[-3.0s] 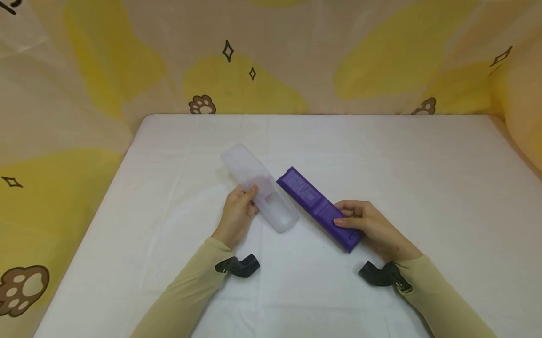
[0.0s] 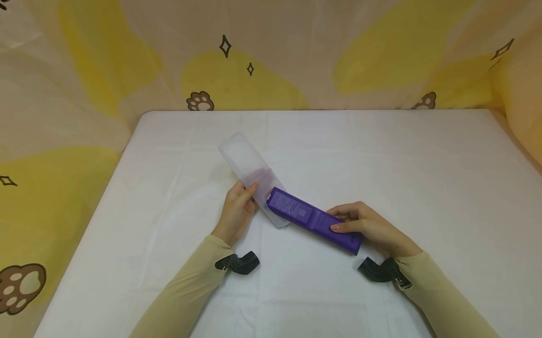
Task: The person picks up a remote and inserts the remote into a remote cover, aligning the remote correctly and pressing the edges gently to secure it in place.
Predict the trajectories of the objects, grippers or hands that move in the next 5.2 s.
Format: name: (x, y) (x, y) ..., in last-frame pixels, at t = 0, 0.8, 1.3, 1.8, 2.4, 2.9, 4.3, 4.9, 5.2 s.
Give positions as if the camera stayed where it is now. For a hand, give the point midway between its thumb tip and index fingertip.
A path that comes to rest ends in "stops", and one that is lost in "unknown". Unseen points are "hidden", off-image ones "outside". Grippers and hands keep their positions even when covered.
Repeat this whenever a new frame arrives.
purple remote control: (314, 221) (313, 222) (312, 215) (311, 214) (306, 214) (303, 216) (300, 216) stops
translucent silicone remote cover: (255, 179) (256, 179) (253, 176) (249, 171) (244, 176) (241, 179) (246, 179) stops
left hand: (257, 179) (258, 179) (255, 176) (253, 175) (255, 172) (259, 174) (266, 176) stops
right hand: (323, 225) (322, 224) (323, 218) (319, 215) (316, 216) (314, 220) (311, 221) (309, 222) (307, 221)

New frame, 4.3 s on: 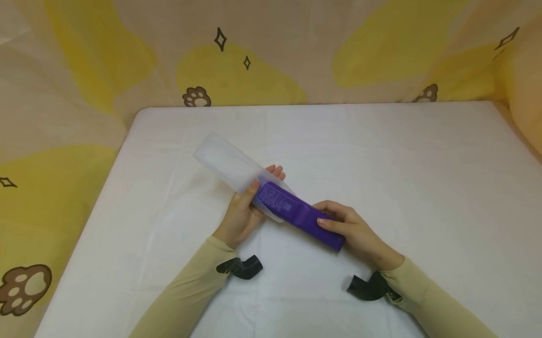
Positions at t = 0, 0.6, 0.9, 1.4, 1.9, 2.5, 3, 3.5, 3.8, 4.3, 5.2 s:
purple remote control: (298, 213) (296, 213) (294, 212) (291, 210) (287, 222) (287, 222) (288, 221) (285, 219) (286, 221) (284, 223) (284, 219)
translucent silicone remote cover: (243, 177) (245, 176) (246, 176) (261, 158) (268, 167) (273, 169) (275, 169) (269, 167) (272, 170) stops
left hand: (264, 172) (268, 175) (265, 173) (263, 172) (268, 179) (273, 182) (274, 183) (269, 181) (270, 182) stops
right hand: (310, 218) (308, 219) (305, 218) (298, 224) (293, 241) (293, 241) (291, 240) (289, 243) (289, 248) (287, 253) (289, 244)

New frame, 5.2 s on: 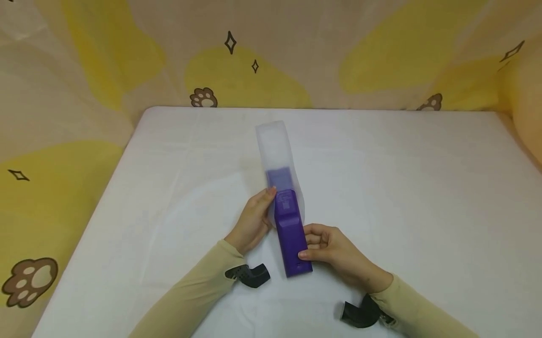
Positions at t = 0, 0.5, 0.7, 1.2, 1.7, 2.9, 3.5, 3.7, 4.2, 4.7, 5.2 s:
purple remote control: (289, 222) (289, 219) (289, 208) (291, 184) (292, 185) (289, 181) (289, 180) (289, 179) (291, 177) (286, 173) (285, 173)
translucent silicone remote cover: (280, 176) (281, 174) (283, 164) (286, 145) (287, 146) (282, 143) (283, 143) (283, 142) (285, 144) (278, 140) (278, 140)
left hand: (278, 188) (279, 186) (279, 176) (282, 156) (282, 158) (278, 155) (282, 158) (282, 157) (283, 159) (277, 155) (276, 155)
right hand: (293, 247) (293, 244) (292, 233) (293, 209) stops

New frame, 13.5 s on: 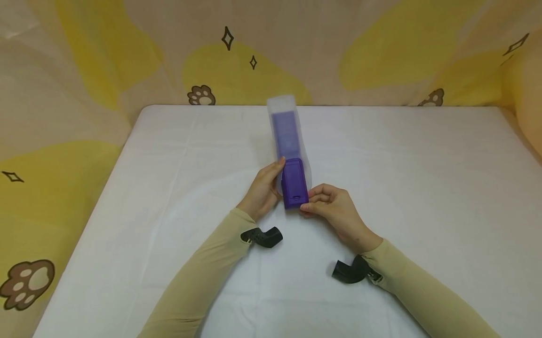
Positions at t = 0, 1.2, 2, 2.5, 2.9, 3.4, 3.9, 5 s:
purple remote control: (290, 159) (293, 156) (295, 155) (295, 154) (296, 152) stops
translucent silicone remote cover: (289, 146) (293, 146) (294, 146) (294, 147) (296, 148) (296, 148) (296, 149) (299, 152)
left hand: (286, 161) (290, 163) (291, 165) (292, 165) (293, 165) (294, 166) (296, 167) (301, 170)

